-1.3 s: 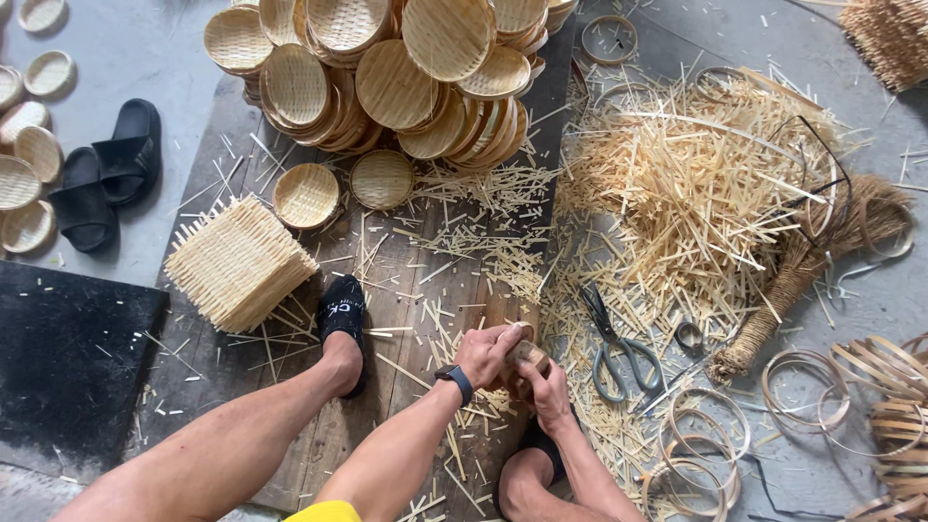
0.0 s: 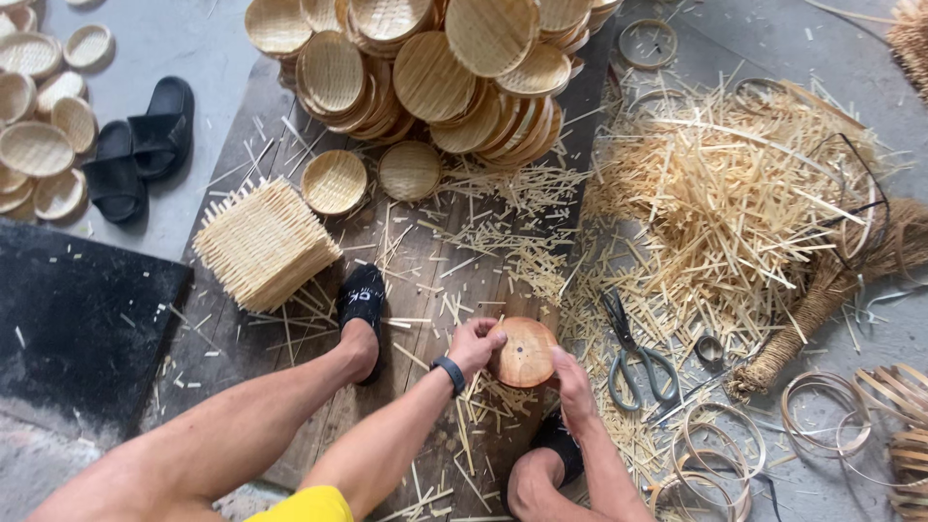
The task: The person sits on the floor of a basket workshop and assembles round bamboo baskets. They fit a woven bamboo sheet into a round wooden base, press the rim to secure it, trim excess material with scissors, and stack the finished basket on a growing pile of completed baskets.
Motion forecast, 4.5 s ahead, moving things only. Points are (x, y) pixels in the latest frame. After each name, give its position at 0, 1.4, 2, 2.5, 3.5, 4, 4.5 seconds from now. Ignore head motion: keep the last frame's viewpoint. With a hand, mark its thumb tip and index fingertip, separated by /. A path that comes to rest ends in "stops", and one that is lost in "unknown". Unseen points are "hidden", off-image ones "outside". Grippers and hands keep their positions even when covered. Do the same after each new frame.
woven bamboo sheet: (257, 238) (502, 348) (503, 360) (497, 376) stops
thin bamboo ring: (722, 439) (722, 439) (722, 439) (735, 462) outside (500, 505) (476, 406)
left hand: (513, 330)/(511, 324) (483, 392)/(501, 380) (469, 356)/(461, 346) (455, 346)/(429, 321) (507, 374)/(520, 412) (467, 318)/(462, 383) (447, 311)/(450, 334)
right hand: (557, 350)/(538, 346) (551, 365)/(543, 357) (531, 373)/(541, 369) (670, 431)/(690, 432) (516, 434)/(524, 432) (478, 394)/(482, 388) (563, 345)/(531, 363)

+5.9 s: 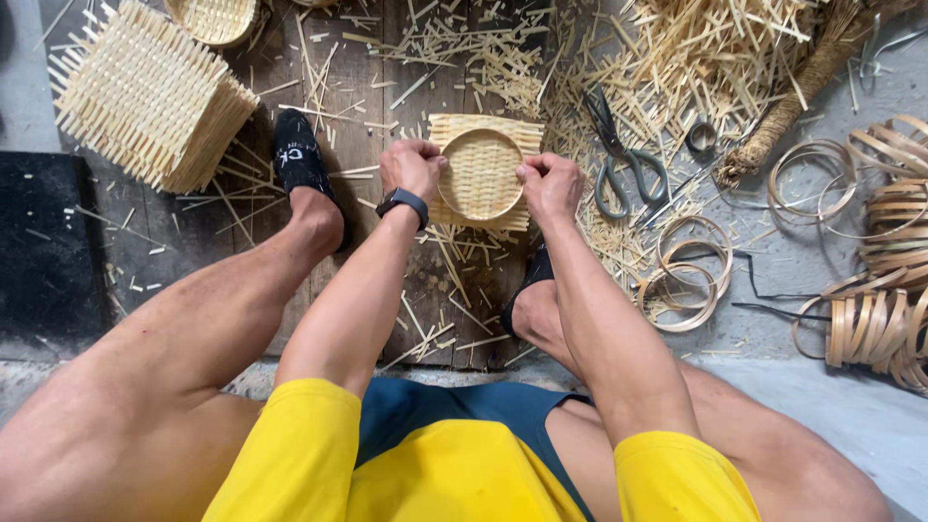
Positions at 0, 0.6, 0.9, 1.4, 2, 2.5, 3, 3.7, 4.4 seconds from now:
round wooden mold with handle: hidden hidden hidden hidden hidden hidden (489, 156) (497, 132) (501, 132)
large metal scissors: (618, 157) (618, 157) (618, 157) (618, 157) (618, 157) (618, 157) (618, 157) (604, 162) (566, 155)
woven bamboo sheet: (483, 174) (483, 174) (483, 174) (483, 178) (481, 170) (478, 173) (493, 153) (496, 141) (497, 144)
thin bamboo ring: (481, 174) (468, 171) (467, 172) (470, 173) (472, 151) (479, 161) (502, 154) (509, 112) (511, 108)
left hand: (441, 158)/(439, 154) (438, 158)/(431, 148) (437, 157)/(431, 147) (482, 126)/(485, 114) (487, 115)/(483, 118) (490, 128)/(488, 113) (489, 204)/(491, 194) (515, 165)/(511, 109) (517, 158)/(494, 109)
right hand: (519, 164)/(523, 158) (508, 161)/(512, 153) (508, 164)/(513, 156) (454, 201)/(454, 222) (505, 145)/(507, 152) (533, 117)/(540, 134) (641, 190)/(657, 178) (580, 189)/(587, 191) (587, 167)/(602, 152)

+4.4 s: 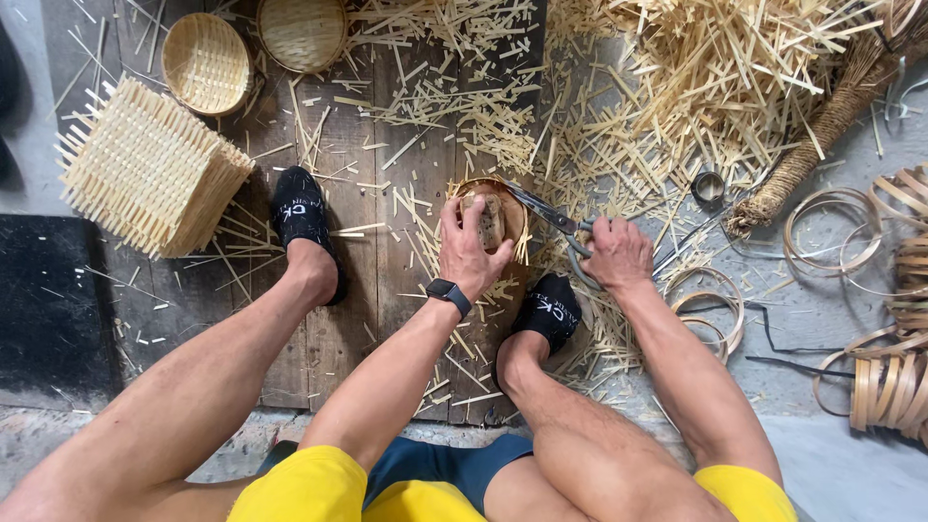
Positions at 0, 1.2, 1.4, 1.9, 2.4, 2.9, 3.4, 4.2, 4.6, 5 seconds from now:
round wooden mold with handle: (487, 219) (474, 198) (483, 196) (473, 188) (473, 184) (479, 190) (468, 181) (464, 180) (464, 175) (483, 221)
large metal scissors: (563, 225) (552, 201) (538, 194) (549, 191) (558, 195) (544, 188) (535, 181) (540, 183) (615, 169) (616, 179)
woven bamboo sheet: (487, 219) (473, 194) (482, 190) (470, 183) (469, 180) (474, 186) (461, 176) (457, 175) (460, 174) (477, 219)
thin bamboo ring: (487, 218) (472, 196) (479, 195) (467, 184) (467, 180) (471, 185) (457, 174) (454, 173) (459, 173) (476, 219)
left hand: (505, 243)/(478, 196) (497, 221)/(484, 172) (498, 218)/(501, 182) (487, 221)/(492, 161) (492, 209)/(470, 156) (473, 212)/(505, 176) (482, 203)/(500, 186) (464, 215)/(483, 190) (464, 136)/(460, 128) (491, 173)/(487, 173)
right hand: (583, 244)/(598, 229) (570, 216)/(581, 200) (565, 214)/(582, 194) (571, 209)/(583, 196) (566, 210)/(591, 200) (551, 207)/(581, 188) (559, 201)/(575, 184) (563, 201)/(579, 185) (595, 198)/(637, 184) (505, 205)/(508, 194)

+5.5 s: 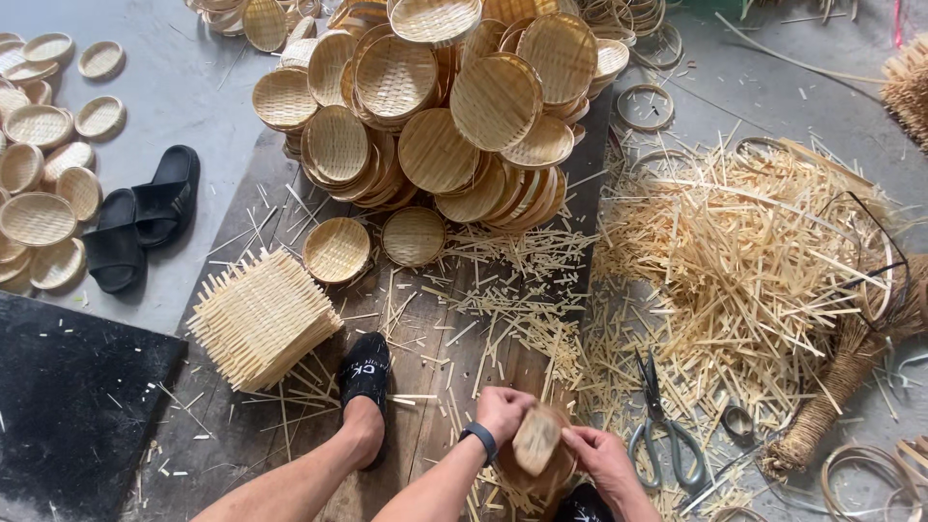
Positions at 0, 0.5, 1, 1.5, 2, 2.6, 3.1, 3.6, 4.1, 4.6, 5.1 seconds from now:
round wooden mold with handle: (534, 445) (530, 421) (558, 451) (560, 455) (562, 455) (518, 422) (517, 424) hidden hidden hidden hidden
woven bamboo sheet: (534, 449) (530, 429) (556, 442) (508, 418) (486, 30) hidden hidden hidden hidden hidden hidden
thin bamboo ring: (534, 449) (530, 429) (556, 442) (508, 418) (486, 30) hidden hidden hidden hidden hidden hidden
woven bamboo sheet: hidden hidden hidden hidden hidden hidden (249, 316) (535, 450) (526, 443) (524, 444) (513, 445)
woven bamboo sheet: (261, 316) (261, 316) (261, 316) (261, 316) (261, 316) (261, 316) (246, 301) (534, 434) (328, 282) (236, 347) (236, 347)
left hand: (532, 397)/(533, 397) (509, 435)/(515, 428) (562, 443)/(561, 421) (505, 361)/(496, 384) (500, 269)/(512, 305) (367, 340)/(338, 297) (242, 294)/(244, 296) (518, 492)/(527, 483) (330, 353)/(332, 347) (485, 440)/(475, 424) (471, 445)/(455, 419)
right hand: (563, 438)/(558, 440) (556, 436)/(548, 442) (557, 446)/(560, 435) (587, 454)/(567, 436) (594, 455)/(581, 427) (544, 436)/(540, 422) (567, 443)/(557, 433) (595, 449)/(564, 436) (563, 461)/(567, 463) (557, 460)/(562, 456) (548, 467)/(556, 473)

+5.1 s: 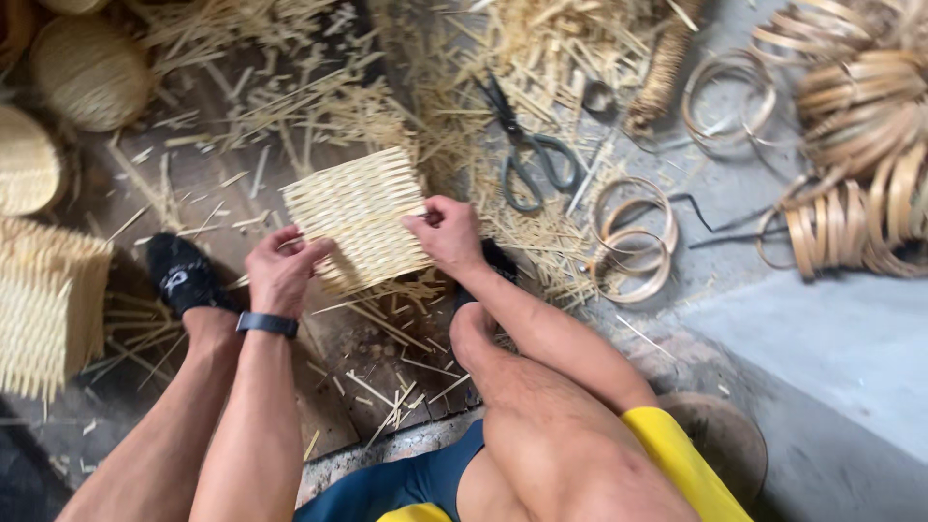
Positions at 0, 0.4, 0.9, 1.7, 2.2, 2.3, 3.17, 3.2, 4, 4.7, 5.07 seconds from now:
thin bamboo ring: (635, 218) (635, 218) (438, 172) (345, 238) (343, 208) (354, 204) (384, 213) (383, 213) (367, 214) (374, 204) (375, 205)
left hand: (325, 243)/(300, 228) (328, 245)/(295, 228) (325, 155)/(366, 177) (185, 247)/(183, 292) (199, 217)/(220, 237) (247, 224)/(241, 230) (324, 232)/(316, 225) (326, 231)/(316, 225) (297, 224)/(296, 222) (311, 209)/(300, 211) (311, 210)/(299, 204)
right hand: (404, 218)/(418, 219) (548, 190)/(566, 181) (504, 259)/(496, 253) (287, 226)/(375, 265) (355, 230)/(354, 213) (381, 218)/(377, 201) (399, 203)/(400, 192) (398, 202)/(400, 192) (373, 192)/(377, 186) (382, 187)/(389, 177) (382, 184)/(389, 174)

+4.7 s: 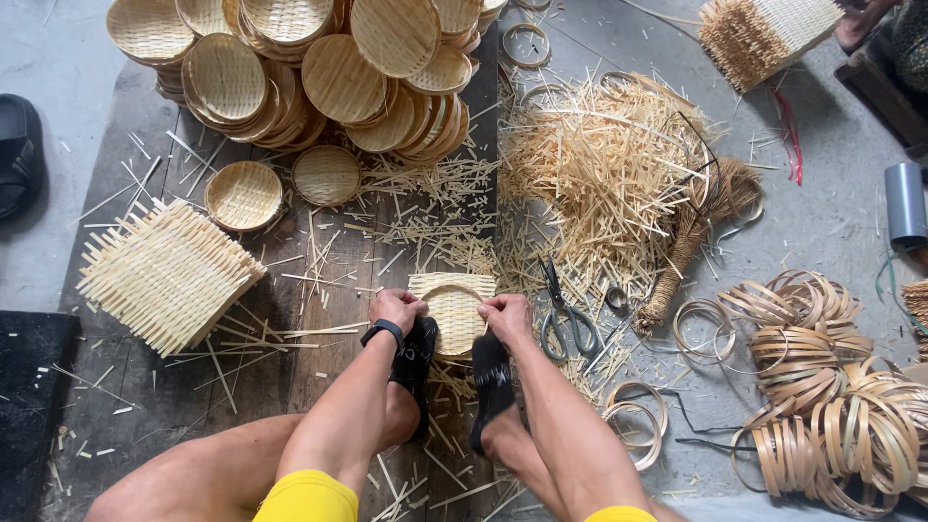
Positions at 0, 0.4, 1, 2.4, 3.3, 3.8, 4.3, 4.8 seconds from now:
round wooden mold with handle: hidden hidden hidden (465, 326) (471, 306) (478, 307) (483, 314) (468, 311)
large metal scissors: (561, 310) (561, 310) (561, 310) (561, 310) (557, 317) (527, 329) (523, 319) (518, 321)
woven bamboo sheet: (452, 315) (452, 315) (461, 308) (462, 324) (467, 308) (472, 309) (474, 317) (460, 314)
thin bamboo ring: (452, 320) (453, 320) (458, 309) (465, 327) (471, 306) (478, 306) (482, 312) (468, 308)
left hand: (428, 302)/(418, 301) (428, 303)/(419, 297) (464, 268)/(462, 268) (468, 364)/(472, 353) (480, 336)/(501, 297) (494, 329)/(472, 288) (485, 333)/(487, 292) (463, 331)/(488, 299)
right hand: (478, 305)/(483, 301) (478, 304)/(484, 300) (443, 328)/(441, 350) (590, 338)/(599, 338) (562, 351)/(571, 336) (531, 348)/(555, 330) (537, 325)/(552, 315) (541, 322)/(547, 319)

